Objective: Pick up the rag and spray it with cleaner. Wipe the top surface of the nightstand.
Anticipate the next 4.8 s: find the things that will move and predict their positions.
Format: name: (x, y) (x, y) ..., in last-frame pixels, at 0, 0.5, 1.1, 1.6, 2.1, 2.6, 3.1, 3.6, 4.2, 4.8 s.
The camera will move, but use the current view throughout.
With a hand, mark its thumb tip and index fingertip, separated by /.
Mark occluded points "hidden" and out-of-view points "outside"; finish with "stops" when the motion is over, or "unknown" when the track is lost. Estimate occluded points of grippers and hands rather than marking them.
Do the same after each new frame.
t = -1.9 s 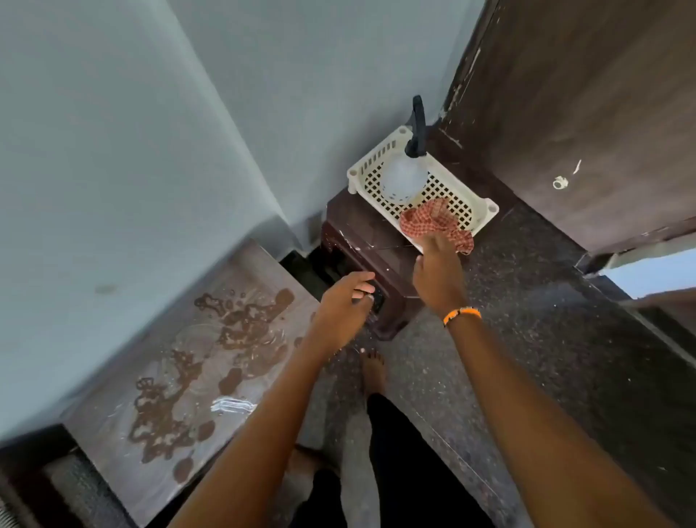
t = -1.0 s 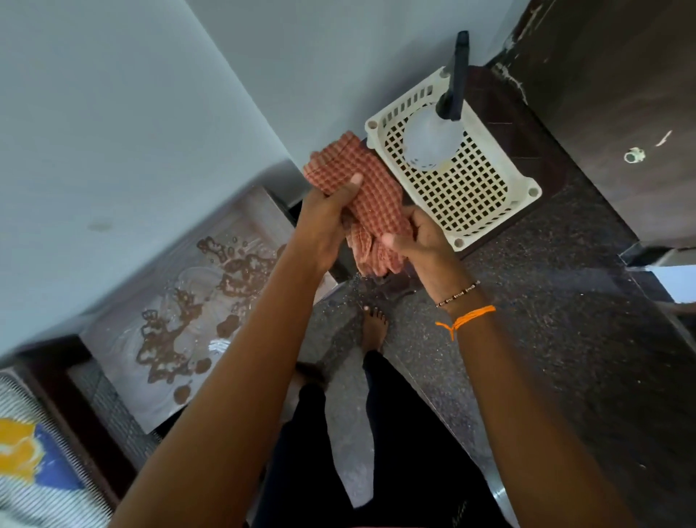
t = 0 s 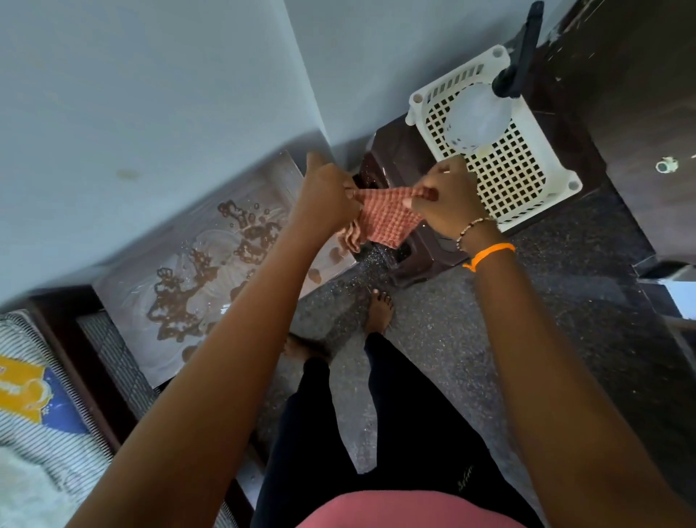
red checkered rag: (386, 214) (381, 195) (388, 168) (388, 112) (379, 109) (371, 112) (372, 100) (377, 153) (347, 204) (196, 318)
white spray bottle with black trigger: (483, 110) (483, 110) (481, 109) (462, 206) (415, 224) (409, 234) (427, 237) (494, 97) (472, 112) hidden
left hand: (353, 193)/(357, 182) (377, 173)/(390, 178) (376, 156)/(382, 158) (371, 93)/(392, 90) (362, 98)/(387, 95) (354, 101)/(377, 101) (350, 90)/(376, 81) (360, 134)/(377, 131) (334, 197)/(341, 195) (199, 367)/(202, 361)
right hand: (406, 199)/(413, 198) (399, 154)/(394, 160) (487, 88)/(508, 78) (466, 142)/(466, 155) (394, 160)/(389, 173) (399, 153)/(395, 179) (421, 155)/(416, 187) (521, 29)/(514, 45) (375, 168)/(355, 183) (209, 322)/(203, 309)

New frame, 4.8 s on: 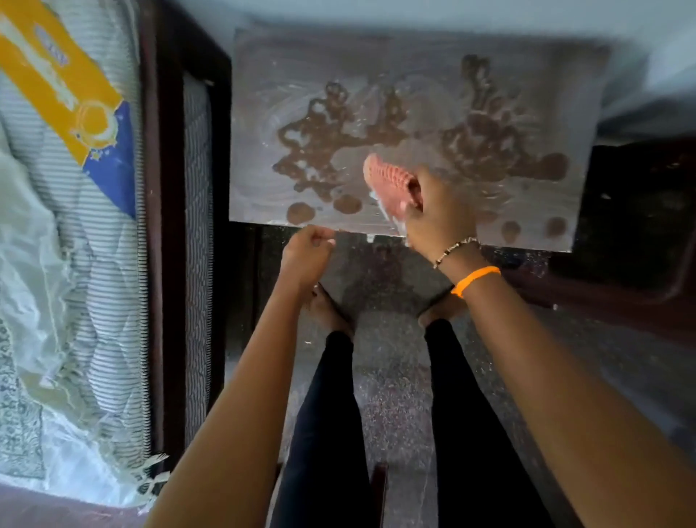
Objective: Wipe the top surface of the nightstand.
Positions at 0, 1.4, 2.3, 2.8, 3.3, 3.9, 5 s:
red checkered rag: (391, 185) (312, 177) (368, 130) (251, 88) (321, 58) (359, 92) (436, 165)
left hand: (332, 243)/(337, 237) (256, 225)/(224, 192) (266, 229)/(233, 176) (268, 229)/(240, 173) (292, 234)/(281, 161) (278, 190)/(273, 137) (321, 225)/(316, 151)
right hand: (409, 203)/(407, 178) (304, 205)/(308, 171) (349, 151)/(367, 116) (234, 120)/(229, 82) (299, 85)/(308, 40) (328, 111)/(346, 72) (402, 185)/(422, 151)

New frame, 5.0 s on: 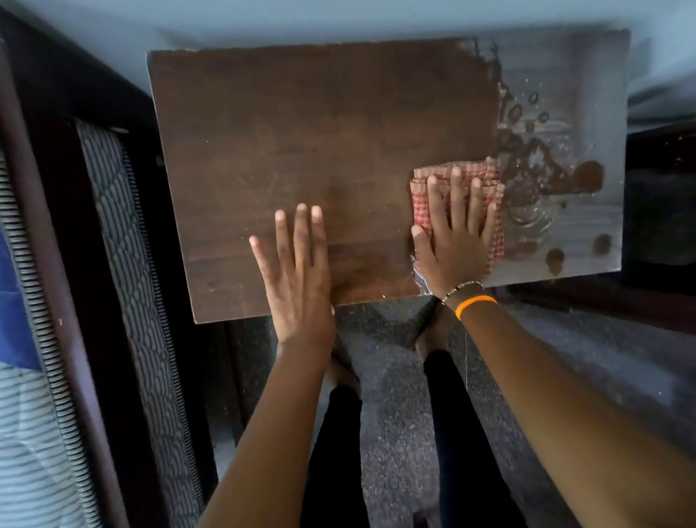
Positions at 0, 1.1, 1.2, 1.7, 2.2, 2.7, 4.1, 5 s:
red checkered rag: (457, 198) (513, 261) (464, 268) (499, 252) (613, 241) (503, 209) (624, 99) (551, 53)
left hand: (323, 299)/(304, 210) (329, 363)/(315, 313) (325, 356)/(317, 310) (375, 327)/(388, 279) (427, 297)/(428, 242) (444, 299)/(434, 227) (492, 283)/(478, 186) (516, 273)/(510, 194)
right hand: (417, 228)/(433, 182) (474, 281)/(494, 246) (424, 290)/(442, 253) (474, 278)/(474, 240) (582, 257)/(606, 233) (469, 241)/(465, 202) (584, 122)/(607, 78) (515, 78)/(513, 27)

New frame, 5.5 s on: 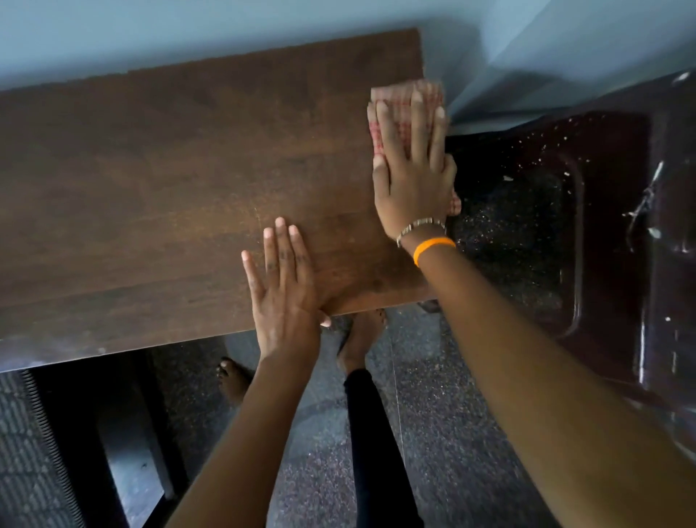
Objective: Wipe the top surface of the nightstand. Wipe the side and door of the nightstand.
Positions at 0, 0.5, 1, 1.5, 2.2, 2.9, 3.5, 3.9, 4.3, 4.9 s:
red checkered rag: (409, 125) (420, 278) (180, 320) (20, 331) (16, 344) (136, 335) (40, 341) (66, 334) (116, 303) (149, 302)
left hand: (323, 327)/(283, 234) (296, 344)/(226, 300) (88, 388)/outside (31, 422)/outside (56, 397)/(7, 358) (100, 354)/(52, 334) (101, 354)/(63, 325) (112, 353)/(76, 322) (114, 343)/(88, 328) (136, 344)/(120, 315)
right hand: (381, 161)/(387, 110) (374, 300)/(393, 262) (196, 357)/(142, 328) (66, 354)/(13, 346) (32, 351)/outside (168, 325)/(106, 350) (85, 344)/(28, 357) (100, 334)/(42, 356) (142, 314)/(101, 325) (172, 310)/(129, 320)

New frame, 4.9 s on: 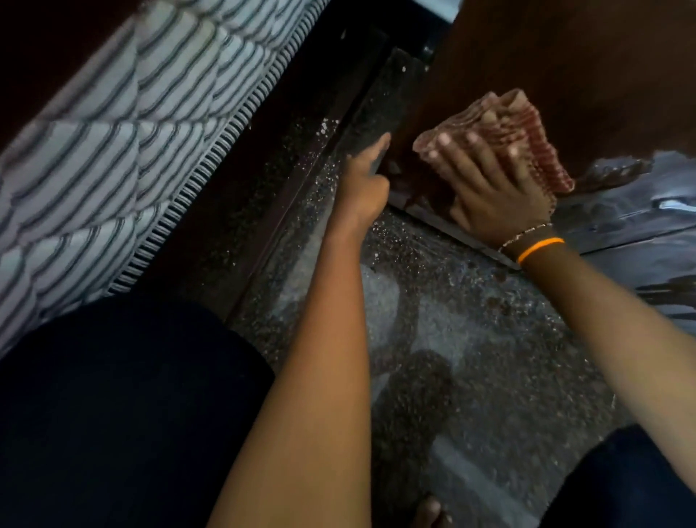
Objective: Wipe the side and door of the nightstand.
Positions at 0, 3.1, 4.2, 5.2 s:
red checkered rag: (500, 136) outside outside outside
left hand: (369, 193)/(385, 142) (501, 151)/(541, 106) (538, 194)/(580, 153) (588, 221)/outside
right hand: (459, 189)/(434, 143) (613, 147)/outside outside outside

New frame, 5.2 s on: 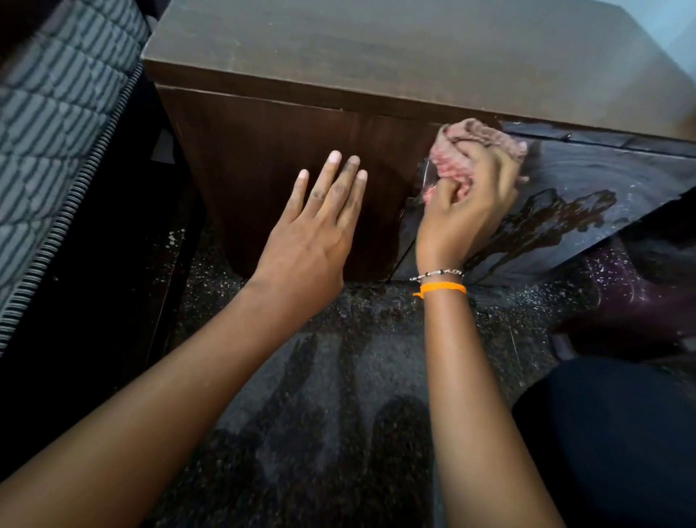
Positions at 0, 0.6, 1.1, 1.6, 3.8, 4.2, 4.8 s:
red checkered rag: (462, 150) (442, 143) (451, 164) (450, 163) hidden (376, 207) (383, 183)
left hand: (334, 239)/(361, 160) (366, 179)/(397, 100) (382, 206)/(412, 140) (340, 260)/(361, 199) (301, 196)/(324, 192) (310, 207)/(338, 200) (289, 188)/(327, 177)
right hand: (444, 188)/(454, 148) (426, 173)/(439, 138) (443, 209)/(453, 161) (430, 209)/(420, 159) unknown

